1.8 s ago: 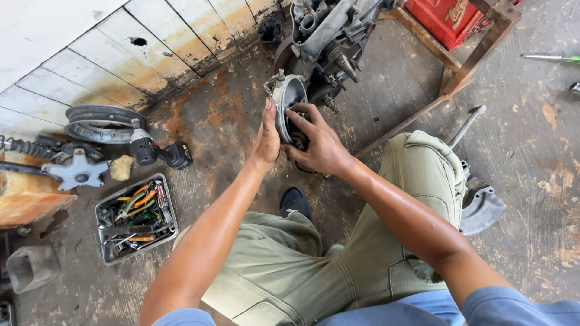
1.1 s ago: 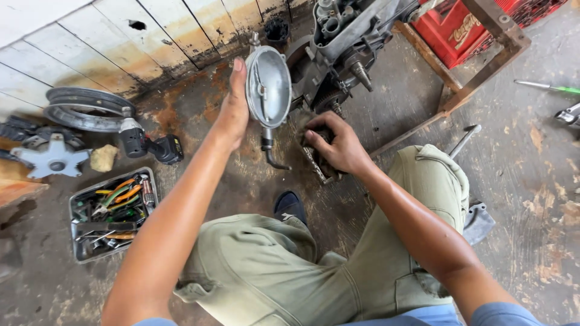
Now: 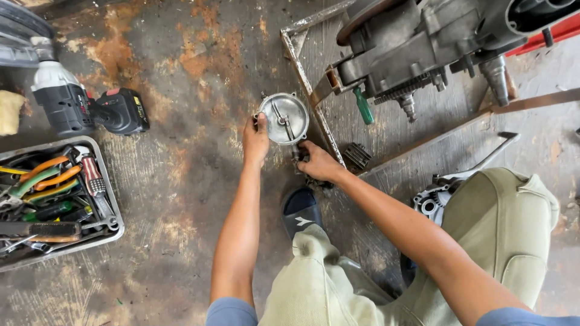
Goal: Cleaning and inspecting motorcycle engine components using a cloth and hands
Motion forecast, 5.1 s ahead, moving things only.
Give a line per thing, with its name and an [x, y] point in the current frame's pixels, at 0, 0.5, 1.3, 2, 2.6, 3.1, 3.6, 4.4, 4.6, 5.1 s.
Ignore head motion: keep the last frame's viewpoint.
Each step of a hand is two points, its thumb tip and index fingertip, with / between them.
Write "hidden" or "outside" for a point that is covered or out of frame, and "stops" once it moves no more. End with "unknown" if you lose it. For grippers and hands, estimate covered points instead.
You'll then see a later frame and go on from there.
round silver clutch cover: [283, 119] [291, 137] [283, 127] stops
dirty olive cloth: [304, 161] [327, 178] [374, 194] [575, 191] [435, 177] [444, 155] [548, 187] [466, 193] [461, 190] [452, 189]
silver crankcase half with kick-start lever: [433, 201] [433, 201] [433, 201] [433, 201] [433, 201] [433, 201] [433, 201] [372, 187] stops
left hand: [261, 114]/[263, 118] [271, 136]/[270, 138] [310, 152]/[297, 150] outside/[577, 175] [450, 167]/[426, 163] [467, 138]/[441, 141] [556, 182]/[538, 171] [430, 183]/[432, 160] stops
right hand: [299, 166]/[301, 147] [315, 177]/[318, 168] [353, 178]/[353, 174] outside [468, 199]/[466, 199] [465, 196]/[468, 193] [547, 191]/[557, 180] [456, 199]/[466, 195] [449, 197]/[456, 195] [442, 194]/[447, 197]

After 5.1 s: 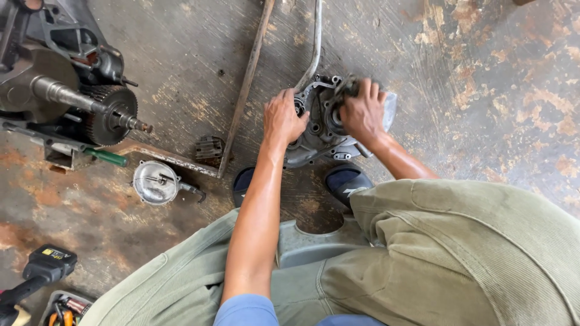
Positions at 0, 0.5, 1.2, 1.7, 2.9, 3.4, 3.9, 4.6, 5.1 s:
dirty olive cloth: [349, 92] [347, 101] [346, 97] [325, 94] [365, 80] [360, 80] [348, 106] [345, 113] [348, 109]
right hand: [343, 107]/[351, 105] [342, 115]/[349, 116] [342, 110]/[351, 109] [314, 117]/[321, 118] [354, 105]/[355, 102] [352, 96]/[357, 93] [344, 118]/[349, 119] [343, 128]/[344, 123] [339, 111]/[350, 105]

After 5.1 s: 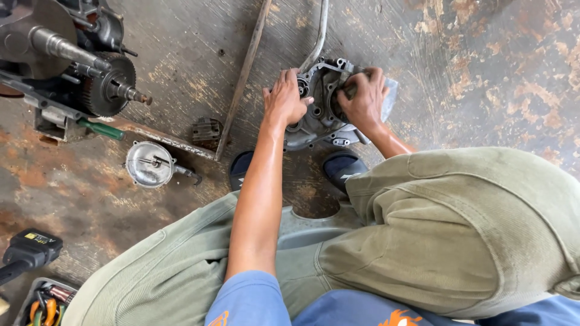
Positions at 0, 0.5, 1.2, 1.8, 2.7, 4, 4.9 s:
dirty olive cloth: [348, 91] [342, 99] [342, 98] [403, 60] [361, 73] [374, 75] [373, 134]
left hand: [309, 99]/[296, 74] [308, 100]/[297, 74] [307, 100]/[293, 73] [305, 102]/[292, 75] [303, 102]/[293, 77] [301, 66]/[292, 68] [309, 87]/[296, 76]
right hand: [339, 93]/[350, 87] [339, 109]/[345, 103] [334, 109]/[343, 94] [404, 57]/[404, 40] [363, 78]/[363, 76] [377, 79]/[380, 69] [358, 113]/[347, 96]

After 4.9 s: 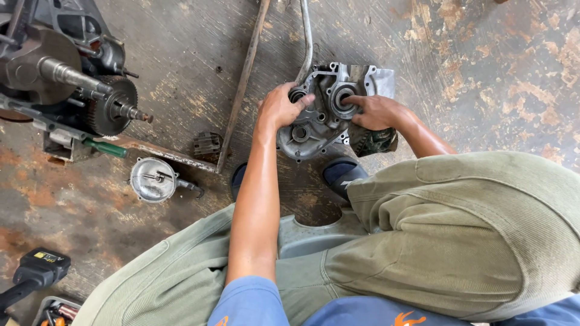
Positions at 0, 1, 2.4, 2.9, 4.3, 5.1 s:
dirty olive cloth: [373, 140] [328, 94] [308, 64] [305, 70] [203, 105] [232, 95]
small dark ring-shaped part: hidden hidden hidden hidden [218, 69] [236, 87]
left hand: [308, 97]/[295, 87] [303, 101]/[292, 93] [289, 61]/[297, 49] [313, 70]/[309, 69] [180, 96]/[206, 96] [231, 82]/[240, 98]
right hand: [357, 121]/[347, 104] [326, 103]/[330, 85] [342, 87]/[333, 52] [312, 124]/[302, 109] [221, 72]/[221, 66] [241, 95]/[234, 89]

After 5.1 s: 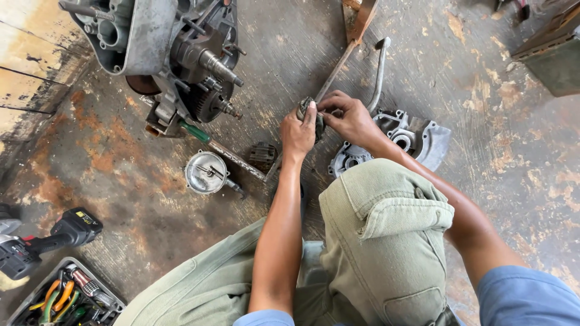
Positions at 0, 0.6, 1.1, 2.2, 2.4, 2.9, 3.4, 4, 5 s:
dirty olive cloth: [311, 116] [337, 107] [359, 113] [359, 110] [358, 110] [358, 113] [361, 115] [364, 116] [361, 108]
small dark ring-shaped part: [320, 110] [348, 100] [369, 106] [380, 114] [381, 114] [378, 116] [378, 118] [381, 116] [395, 109]
left hand: [315, 105]/[315, 120] [344, 100]/[348, 101] [368, 111]/[369, 112] [362, 106]/[364, 115] [360, 109]/[361, 111] [365, 117]/[364, 106] [370, 120]/[366, 115] [375, 120]/[371, 123] [371, 115]/[384, 103]
right hand: [322, 118]/[318, 112] [350, 106]/[348, 92] [369, 118]/[368, 103] [379, 119]/[384, 108] [378, 118]/[385, 108] [374, 118]/[383, 111] [376, 119]/[384, 112] [378, 118]/[385, 110] [393, 116]/[402, 106]

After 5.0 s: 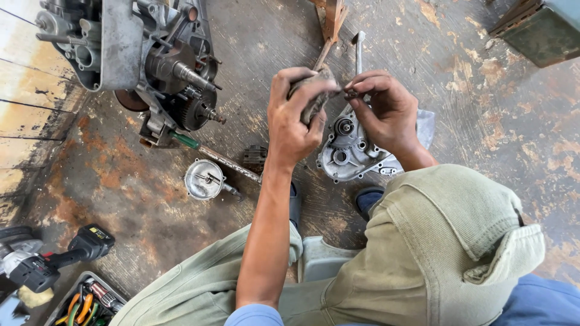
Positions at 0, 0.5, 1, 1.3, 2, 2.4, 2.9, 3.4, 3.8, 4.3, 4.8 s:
dirty olive cloth: [313, 95] [325, 103] [321, 119] [325, 118] [323, 113] [320, 113] [320, 116] [316, 113] [320, 111] [322, 111] [313, 108]
small dark ring-shaped part: [349, 93] [352, 98] [343, 100] [342, 104] [336, 102] [335, 109] [333, 109] [331, 110] [337, 109] [335, 108] [331, 105]
left hand: [324, 101]/[333, 88] [345, 111]/[347, 100] [344, 110]/[342, 102] [333, 104]/[336, 105] [328, 97]/[330, 91] [336, 103]/[331, 94] [332, 111]/[331, 97] [329, 113]/[322, 96] [335, 117]/[326, 94] [333, 121]/[326, 90] [326, 116]/[315, 92]
right hand: [348, 100]/[355, 90] [344, 104]/[354, 94] [344, 105]/[349, 98] [340, 108]/[349, 99] [337, 108]/[339, 99] [336, 112]/[339, 103] [334, 119]/[337, 110] [334, 118]/[334, 108] [339, 118]/[339, 107] [337, 113]/[338, 104] [333, 111]/[335, 105]

